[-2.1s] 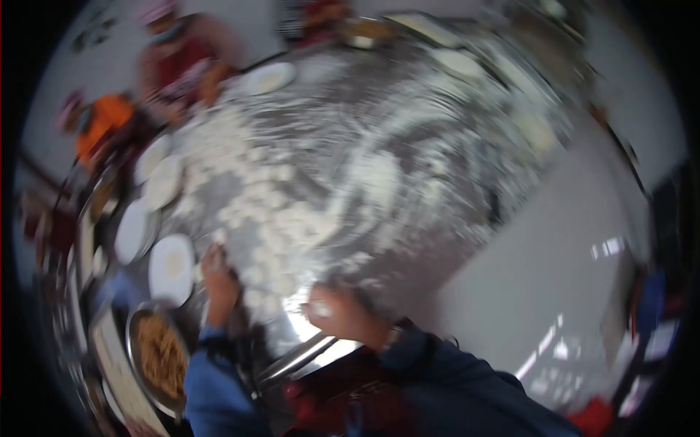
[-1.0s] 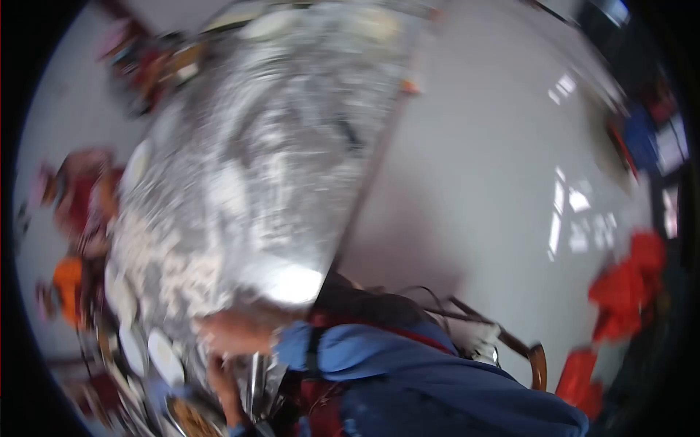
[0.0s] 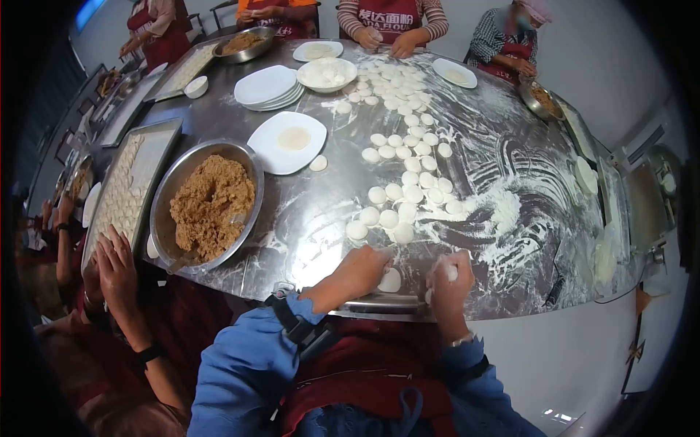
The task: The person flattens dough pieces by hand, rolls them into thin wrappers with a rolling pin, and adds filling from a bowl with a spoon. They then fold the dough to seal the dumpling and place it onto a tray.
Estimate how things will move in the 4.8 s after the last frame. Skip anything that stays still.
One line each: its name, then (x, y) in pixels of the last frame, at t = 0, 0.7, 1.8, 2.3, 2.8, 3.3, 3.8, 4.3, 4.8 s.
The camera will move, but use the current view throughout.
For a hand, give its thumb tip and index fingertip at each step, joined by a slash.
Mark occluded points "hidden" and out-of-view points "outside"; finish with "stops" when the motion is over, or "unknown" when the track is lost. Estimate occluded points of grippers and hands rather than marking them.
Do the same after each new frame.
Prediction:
steel rolling pin: (361, 302) (364, 285) (360, 279) (359, 287) (364, 303) (361, 291) (361, 283) (357, 287) (360, 301)
round white dough piece: (388, 280) (394, 270) (391, 283) (397, 278) (390, 282) (396, 280) (394, 293) (395, 286) (283, 138)
left hand: (387, 267)/(385, 265) (392, 260)/(390, 260) (398, 257)/(399, 255) (393, 264)/(396, 262) (387, 264)/(390, 263) (391, 269)/(396, 264) (393, 263)/(397, 260) (398, 267)/(401, 260) (319, 194)/(320, 179)
right hand: (434, 249)/(438, 253) (429, 227)/(436, 228) (429, 219)/(436, 223) (430, 231)/(439, 236) (437, 253)/(443, 258) (436, 243)/(444, 247) (432, 221)/(438, 226) (432, 229)/(440, 231) (438, 254)/(442, 259)

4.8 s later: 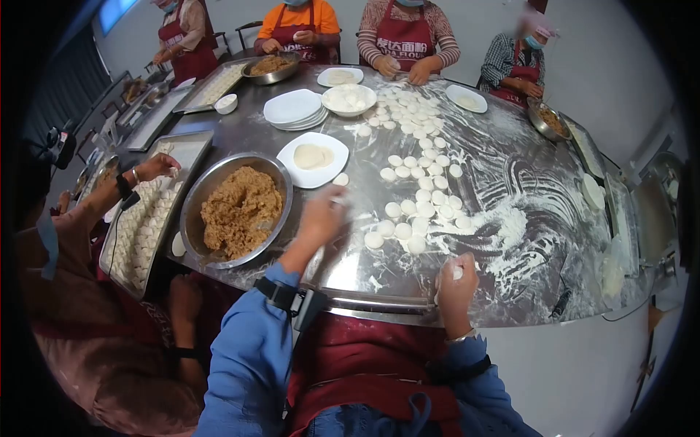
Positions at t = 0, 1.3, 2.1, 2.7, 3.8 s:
steel rolling pin: (374, 304) (373, 280) (374, 282) (378, 308) (375, 288)
round white dough piece: (374, 239) (404, 285) (403, 283) (403, 288) (404, 293)
left hand: (341, 204)/(343, 192) (409, 261)/(408, 257) (408, 263)/(408, 262) (400, 276)/(403, 274) (408, 271)/(413, 268)
right hand: (447, 261)/(451, 266) (438, 226)/(445, 230) (437, 222)/(444, 226) (445, 265)/(452, 271) (441, 233)/(447, 238)

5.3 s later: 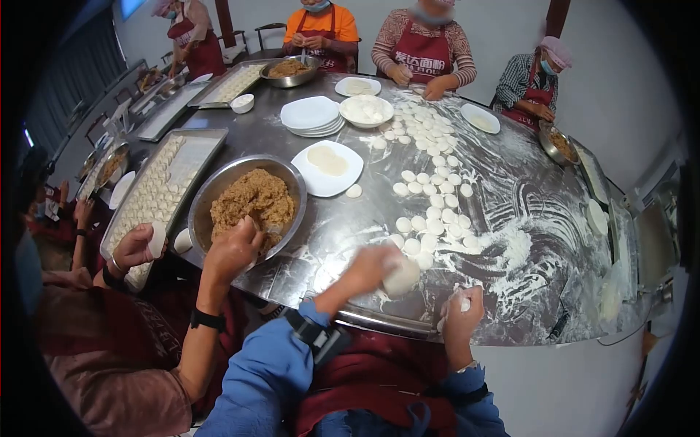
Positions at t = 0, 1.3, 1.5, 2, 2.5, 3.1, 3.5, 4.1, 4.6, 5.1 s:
steel rolling pin: (377, 321) (382, 299) (383, 319) (382, 308) (382, 296) (384, 321) (383, 315) (383, 306) stops
round white dough piece: (400, 277) (330, 161) stops
round white dough piece: (396, 240) (409, 297) (410, 305) (415, 306) (413, 304) (410, 303) (411, 301) (412, 302) (407, 310) (406, 311)
left hand: (395, 265)/(395, 254) (419, 286)/(415, 282) (410, 294)/(408, 289) (411, 295)/(408, 293) (418, 281)/(416, 280) (411, 291)/(412, 289) (412, 288)/(414, 285) stops
right hand: (454, 293)/(457, 298) (450, 247)/(456, 253) (452, 289)/(456, 295) (452, 268)/(458, 274) (450, 248)/(456, 253) (452, 282)/(458, 286) (452, 279)/(457, 284) (453, 262)/(458, 268) (451, 251)/(457, 255) (452, 256)/(458, 261)

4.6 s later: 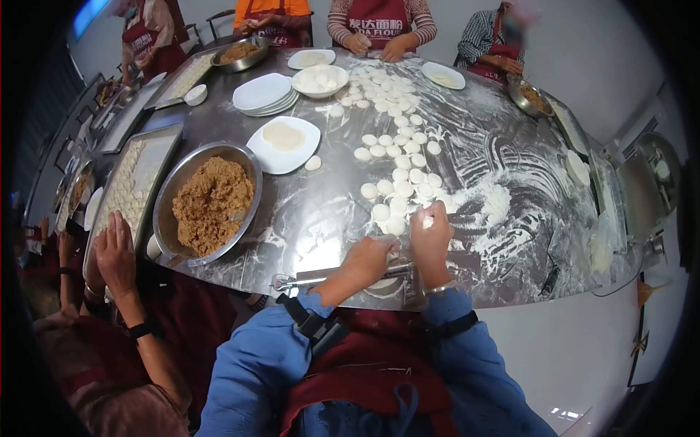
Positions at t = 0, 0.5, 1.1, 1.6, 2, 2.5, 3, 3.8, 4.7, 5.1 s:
steel rolling pin: (354, 272) (355, 276) (357, 294) (355, 294) (359, 290) (361, 295) (356, 276) stops
round white dough piece: (384, 281) (384, 282) (384, 274) (352, 218) (279, 137) stops
round white dough piece: (395, 225) (395, 225) (395, 225) (395, 225) (399, 216) (391, 248) hidden hidden (387, 278) (385, 278)
left hand: (388, 252)/(391, 248) (388, 257)/(392, 253) (380, 262)/(380, 258) (337, 202)/(338, 197) (392, 232)/(407, 223) (384, 248)/(389, 233) (389, 257)/(390, 255) (387, 251)/(385, 247) (392, 252)/(393, 248) (392, 251)/(394, 249)
right hand: (421, 213)/(428, 217) (422, 218)/(430, 223) (429, 250)/(435, 255) (431, 258)/(434, 265) (428, 245)/(433, 250) (431, 249)/(434, 255) (421, 217)/(430, 221) (418, 208)/(426, 213) stops

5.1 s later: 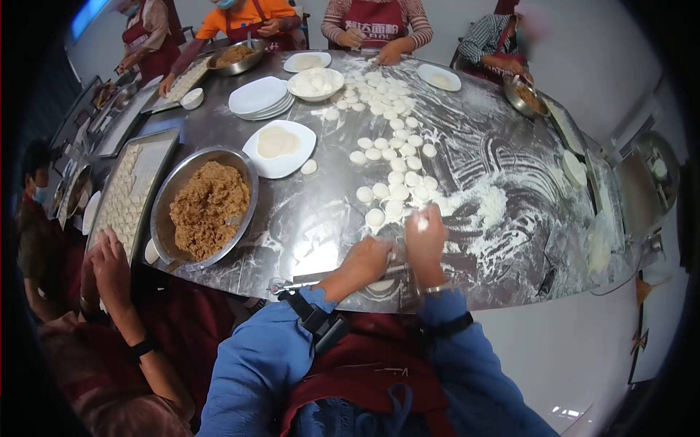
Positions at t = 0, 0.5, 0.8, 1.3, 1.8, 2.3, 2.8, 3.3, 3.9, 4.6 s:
steel rolling pin: (350, 276) (354, 284) (351, 276) (350, 277) (352, 284) (353, 288) (351, 293) (354, 299) (349, 271) (354, 289)
round white dough piece: (382, 281) (384, 269) (381, 281) (380, 281) (389, 270) (385, 273) (266, 148) stops
round white dough piece: (375, 217) (375, 217) (375, 217) (375, 217) (375, 217) (375, 217) (372, 217) (380, 276) (383, 275) (386, 275)
left hand: (388, 254)/(390, 252) (380, 261)/(383, 258) (387, 258)/(391, 254) (382, 254)/(386, 251) (384, 261)/(387, 260) (379, 268)/(382, 261) (369, 216)/(374, 203) (377, 269)/(377, 265) (379, 250)/(374, 245) (377, 266)/(376, 263)
right hand: (413, 214)/(422, 217) (419, 232)/(426, 237) (415, 214)/(422, 217) (414, 213)/(421, 217) (419, 231)/(427, 236) (422, 244)/(429, 248) (424, 248)/(429, 253) (425, 254)/(432, 257) (411, 207)/(419, 211) (422, 241)/(429, 243)

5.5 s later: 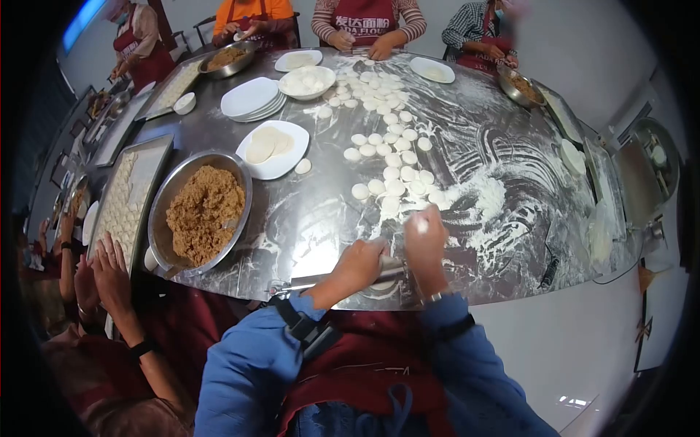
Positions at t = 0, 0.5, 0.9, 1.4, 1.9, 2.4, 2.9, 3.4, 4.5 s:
steel rolling pin: (349, 279) (348, 273) (347, 274) (346, 277) (349, 295) (352, 296) (351, 300) (354, 297) (352, 281)
round white dough piece: (385, 270) (383, 279) (383, 276) (380, 279) (275, 131) stops
round white dough piece: (303, 166) (303, 166) (303, 166) (303, 166) (303, 166) (307, 199) (371, 273) (383, 277) (389, 266)
left hand: (381, 259)/(383, 256) (385, 251)/(386, 248) (381, 253)/(384, 249) (376, 255)/(374, 251) (297, 182)/(292, 174) (318, 214)/(316, 210) (374, 267)/(370, 261) (378, 264)/(376, 258) (381, 257)/(380, 256)
right hand: (411, 216)/(419, 220) (412, 207)/(418, 212) (411, 209)/(418, 212) (405, 208)/(414, 210) (427, 248)/(429, 254) (424, 249)/(430, 253) (423, 257)/(429, 262) (422, 245)/(427, 250) (415, 222)/(422, 226)

